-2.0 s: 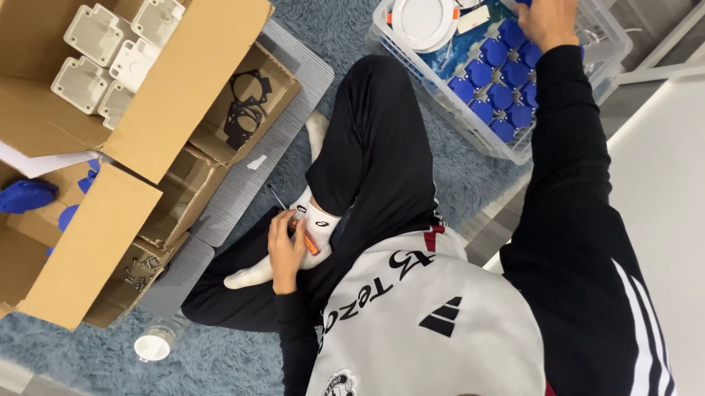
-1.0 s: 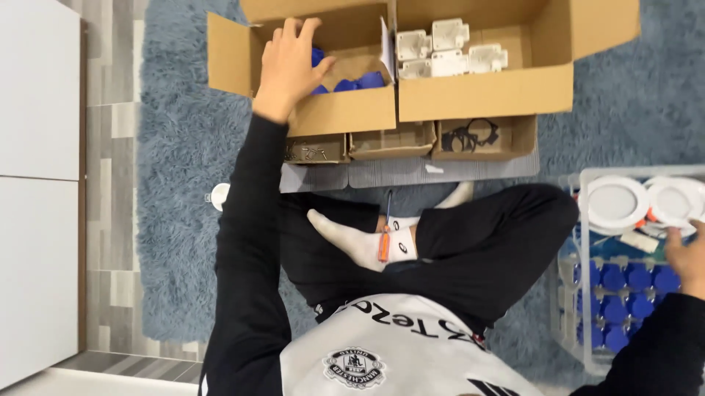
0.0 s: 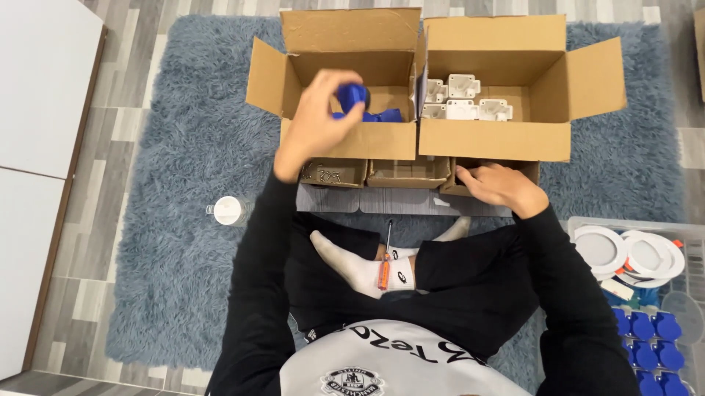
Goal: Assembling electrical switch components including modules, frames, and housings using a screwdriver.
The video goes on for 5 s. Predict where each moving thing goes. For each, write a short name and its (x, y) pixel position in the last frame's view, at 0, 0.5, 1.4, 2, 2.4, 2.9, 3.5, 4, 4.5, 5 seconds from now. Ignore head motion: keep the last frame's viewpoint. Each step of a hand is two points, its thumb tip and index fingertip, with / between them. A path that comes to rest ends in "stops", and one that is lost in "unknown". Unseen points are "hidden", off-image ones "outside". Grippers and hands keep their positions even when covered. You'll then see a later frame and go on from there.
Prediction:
blue socket module with black back: (351, 97) (388, 215) (394, 205) (397, 190) stops
black gasket frame: hidden hidden (490, 177) (415, 219) (410, 219) (411, 224) (411, 221) (410, 224) (410, 212) (407, 213)
left hand: (357, 109)/(360, 83) (393, 234)/(377, 211) (397, 222)/(399, 203) (406, 229)/(402, 200) (404, 223)/(401, 207) (407, 230)/(404, 217) (401, 224)/(405, 221) (399, 224)/(401, 222) (399, 214)/(402, 215) (398, 214)/(401, 214)
right hand: (463, 171)/(476, 192) (462, 161)/(486, 192) (493, 184)/(492, 170) (430, 222)/(432, 208) (422, 223)/(425, 205) (423, 225)/(421, 216) (419, 226)/(416, 221) (421, 226)/(419, 222) (421, 218)/(419, 216) (418, 215)/(416, 214)

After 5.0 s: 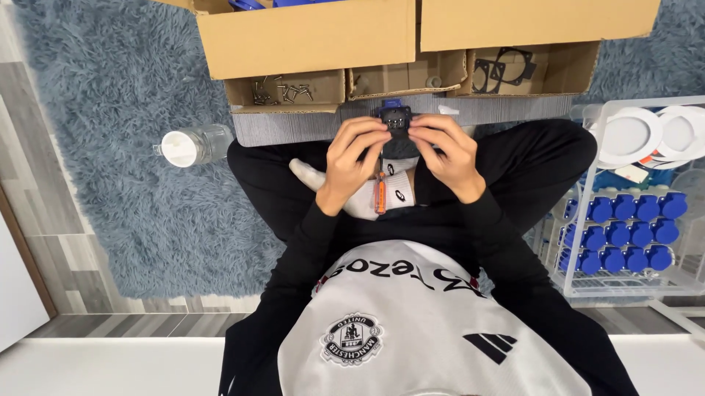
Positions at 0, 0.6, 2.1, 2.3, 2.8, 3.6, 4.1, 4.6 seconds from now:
blue socket module with black back: (393, 116) (391, 118) (388, 122) (388, 126) (391, 130) (389, 131) (395, 139) (396, 144)
left hand: (386, 134)/(390, 135) (379, 128)/(381, 117) (389, 137)/(383, 130) (386, 140)/(384, 137) (385, 142)/(385, 143) (396, 142)/(380, 117) (402, 150)/(381, 118) (400, 154)/(383, 124)
right hand: (411, 130)/(409, 128) (409, 115)/(410, 102) (400, 133)/(400, 122) (400, 137)/(397, 127) (404, 135)/(402, 133) (407, 140)/(409, 137) (415, 123)/(412, 118) (414, 126)/(417, 125)

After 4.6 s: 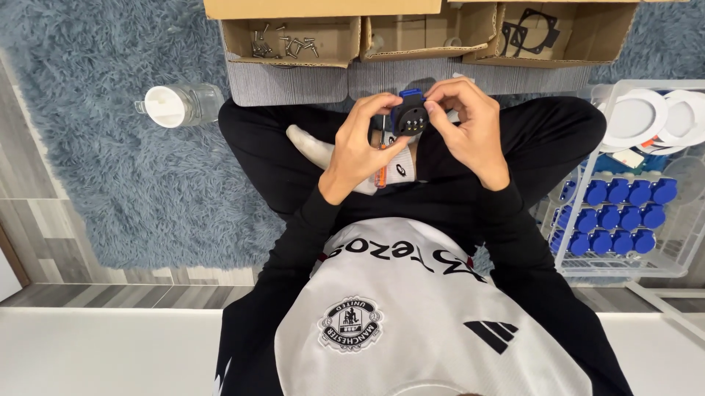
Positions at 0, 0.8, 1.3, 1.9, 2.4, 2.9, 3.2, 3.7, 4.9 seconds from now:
blue socket module with black back: (410, 114) (414, 116) (379, 122) (374, 125) (367, 140) (418, 156) (420, 152) (413, 150) (353, 139)
black gasket frame: (410, 114) (414, 114) (379, 121) (375, 125) (372, 143) hidden hidden hidden hidden
white plastic housing: hidden hidden outside outside (427, 164) (429, 143) (435, 152) (413, 145) (363, 119)
left hand: (409, 130)/(395, 95) (413, 131)/(400, 93) (395, 145)/(376, 105) (367, 124)/(375, 90) (375, 148)/(368, 103) (427, 179)/(424, 133) (430, 178)/(433, 148) (426, 175)/(418, 117) (368, 134)/(361, 97)
right hand: (426, 100)/(429, 98) (432, 104)/(435, 101) outside outside (461, 154)/(408, 140) (413, 174)/(411, 126) (415, 170)/(419, 126) (414, 162)/(418, 123) (395, 27)/(399, 25)

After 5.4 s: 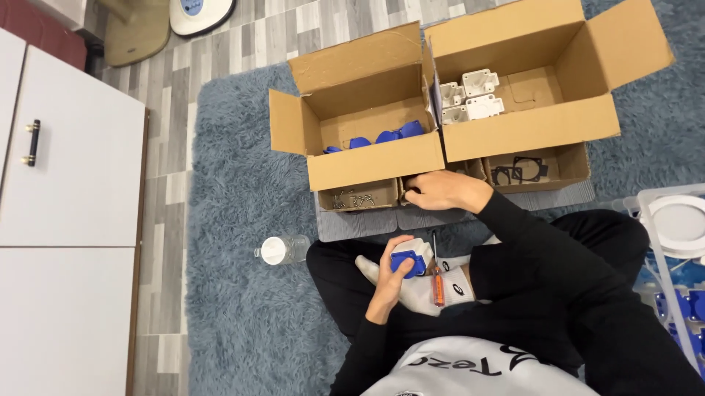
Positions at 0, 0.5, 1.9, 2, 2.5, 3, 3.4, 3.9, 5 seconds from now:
orange-handled screwdriver: (436, 272) (436, 272) (436, 272) (436, 272) (436, 272) (436, 272) (436, 272) (436, 272) (452, 261)
blue socket module with black back: (408, 264) (414, 264) (417, 262) (418, 264) (433, 269) (446, 281) (433, 271) (411, 260) (433, 190)
white plastic housing: (414, 252) (422, 253) (422, 251) (423, 252) (429, 252) (446, 264) (434, 255) (420, 253) (433, 192)
left hand: (416, 258)/(414, 237) (419, 255)/(419, 236) (426, 260)/(421, 240) (429, 262)/(424, 242) (446, 270)/(426, 239) (457, 290)/(446, 253) (455, 284)/(432, 248) (435, 261)/(424, 242) (451, 205)/(423, 174)
right hand: (405, 192)/(417, 198) (401, 195)/(419, 203) (449, 268)/(442, 258) (451, 266)/(444, 256) (452, 249)/(446, 246) (459, 243)/(446, 253) (458, 246)/(457, 263) (446, 264)/(441, 271) (447, 266)/(437, 252)

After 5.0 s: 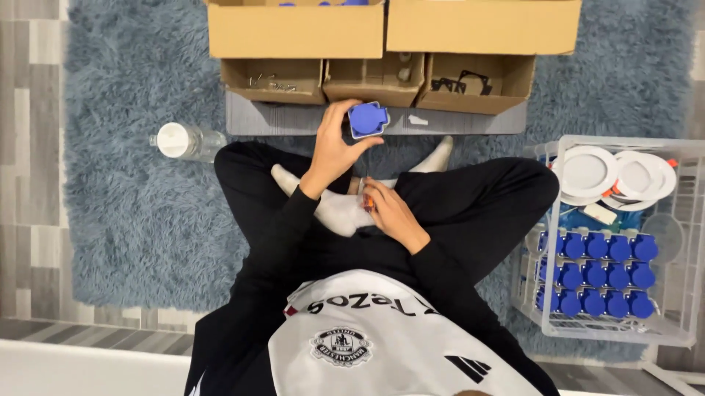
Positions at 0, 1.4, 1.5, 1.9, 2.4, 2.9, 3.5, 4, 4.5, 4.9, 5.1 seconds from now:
orange-handled screwdriver: (367, 198) (236, 91) (239, 94) (250, 102) (350, 145) (379, 183) (384, 194) (378, 192) (378, 191) (375, 197) (362, 202)
small metal screws: hidden hidden hidden (263, 98) (292, 122) (327, 169) (322, 171) (324, 168) (326, 168) (322, 171) (320, 170)
left hand: (385, 141)/(361, 100) (342, 175)/(340, 170) (342, 177)/(339, 171) (340, 178)/(338, 171) (287, 163)/(285, 137) (324, 170)/(332, 160) (321, 170)/(318, 161) (314, 170)/(316, 147) (304, 162)/(319, 151) (313, 166)/(321, 164) (312, 165)/(319, 163)
right hand: (371, 207)/(363, 191) (323, 74)/(339, 59) (326, 72)/(344, 57) (335, 70)/(351, 55) (459, 120)/(475, 113) (446, 158)/(457, 151) (442, 177)/(454, 169) (439, 176)/(450, 170) (440, 175)/(451, 169) (436, 181)/(449, 174) (421, 188)/(439, 180)

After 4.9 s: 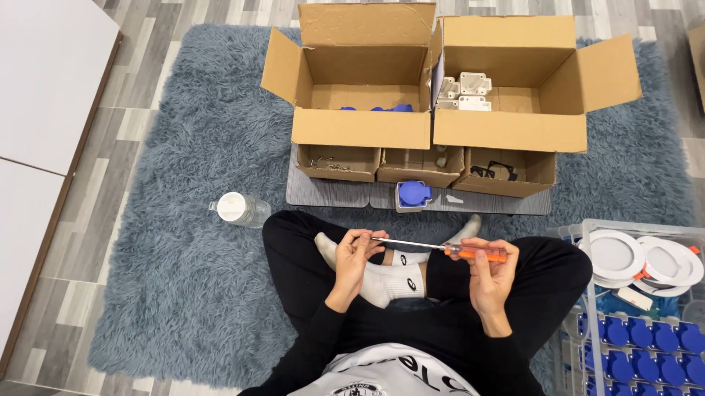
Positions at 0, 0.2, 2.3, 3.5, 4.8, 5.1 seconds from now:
orange-handled screwdriver: (445, 249) (440, 250) (443, 149) (446, 142) stops
left hand: (364, 233)/(371, 232) (363, 232)/(369, 231) (420, 205)/(412, 195) stops
right hand: (482, 250)/(493, 245) (469, 255)/(486, 249) (426, 132)/(463, 132) (430, 131)/(442, 94) (433, 149)/(439, 106) (415, 132)/(437, 103)

